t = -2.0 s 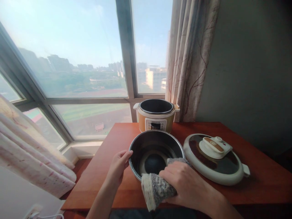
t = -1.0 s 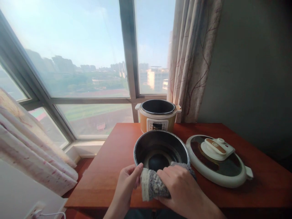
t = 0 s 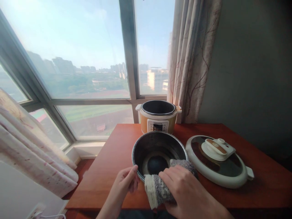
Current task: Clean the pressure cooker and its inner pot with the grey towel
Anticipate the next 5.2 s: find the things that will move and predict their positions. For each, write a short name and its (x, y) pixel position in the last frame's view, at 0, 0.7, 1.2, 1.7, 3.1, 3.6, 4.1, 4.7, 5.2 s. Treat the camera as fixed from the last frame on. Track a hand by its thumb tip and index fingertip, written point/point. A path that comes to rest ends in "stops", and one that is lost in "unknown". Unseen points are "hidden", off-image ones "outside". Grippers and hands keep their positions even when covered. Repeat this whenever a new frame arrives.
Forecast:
left hand: (139, 164)/(136, 182) (140, 156)/(134, 160) (141, 164)/(139, 182) (139, 157)/(132, 169) (138, 155)/(132, 166) (137, 158)/(135, 175) (142, 167)/(136, 186) (136, 150)/(129, 161) (144, 169)/(137, 185)
right hand: (161, 205)/(159, 182) (166, 208)/(167, 187) (159, 203)/(165, 188) (155, 203)/(158, 185) (164, 202)/(164, 185) (166, 199)/(168, 188) (156, 205)/(159, 190) (169, 200)/(169, 187) (156, 201)/(160, 189)

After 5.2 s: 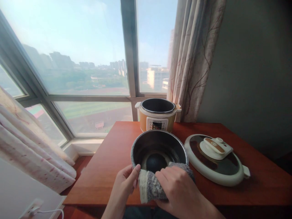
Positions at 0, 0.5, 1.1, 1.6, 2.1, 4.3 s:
grey towel: (157, 184) (161, 183) (157, 184) (153, 184) (158, 181) (168, 181)
left hand: (143, 167)/(136, 183) (136, 149)/(128, 157) (141, 163)/(136, 175) (136, 151)/(129, 159) (132, 151)/(133, 153) (132, 147)/(137, 154)
right hand: (154, 198)/(158, 186) (165, 196)/(167, 182) (153, 197)/(158, 185) (152, 200)/(156, 185) (159, 194)/(162, 183) (182, 186)/(171, 172)

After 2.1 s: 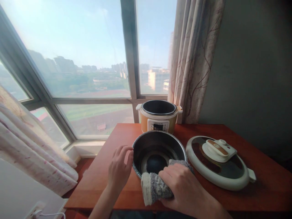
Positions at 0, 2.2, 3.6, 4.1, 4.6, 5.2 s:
grey towel: (159, 184) (169, 185) hidden (168, 154) (174, 162) (176, 169)
right hand: (160, 198)/(163, 186) (184, 189)/(172, 175) (179, 144)/(176, 144) (183, 151)/(181, 145) (185, 148)/(183, 143) (187, 147)/(186, 144)

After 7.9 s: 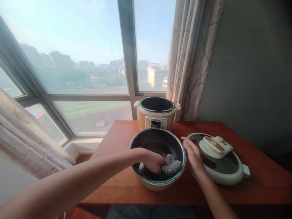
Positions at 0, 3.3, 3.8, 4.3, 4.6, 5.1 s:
grey towel: (167, 166) (168, 174) (168, 169) (176, 156) (167, 172) (165, 170)
black-lined inner pot: (157, 158) (157, 165) (158, 166) (157, 163) (157, 161) (157, 159)
left hand: (159, 174)/(165, 176) (157, 181)/(164, 182) (175, 163)/(177, 161) (173, 168)/(176, 161) (155, 177)/(161, 179) (154, 174)/(160, 175)
right hand: (184, 140)/(181, 137) (178, 141)/(177, 136) (185, 166)/(184, 156) (186, 157)/(184, 149) (184, 154)/(185, 146) (186, 151)/(185, 144)

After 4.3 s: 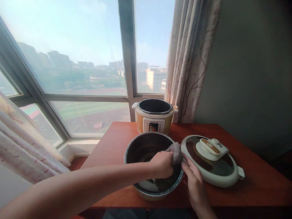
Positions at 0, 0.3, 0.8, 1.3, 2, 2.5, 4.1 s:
grey towel: (172, 158) (164, 174) (162, 172) (161, 162) (164, 173) (164, 170) (161, 166)
black-lined inner pot: (153, 165) (154, 163) (154, 161) (154, 161) (158, 161) (155, 160) (154, 158)
left hand: (169, 170)/(173, 164) (151, 179)/(157, 182) (150, 176)/(157, 177) (163, 163)/(166, 161) (149, 175)/(157, 180) (151, 174)/(160, 177) (149, 170)/(157, 172)
right hand: (182, 159)/(180, 151) (181, 156)/(182, 148) (182, 153)/(181, 146) (177, 165)/(184, 153) (184, 154)/(187, 144) (182, 154)/(184, 146) (180, 152)/(182, 145)

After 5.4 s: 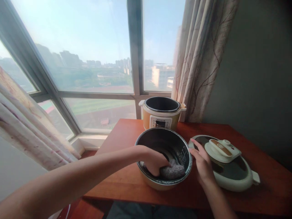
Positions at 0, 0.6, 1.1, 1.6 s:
grey towel: hidden (173, 164) (171, 166) (168, 168)
right hand: (189, 147)/(191, 140) (189, 159)/(191, 149) (189, 157)/(192, 148) (187, 146)/(186, 138)

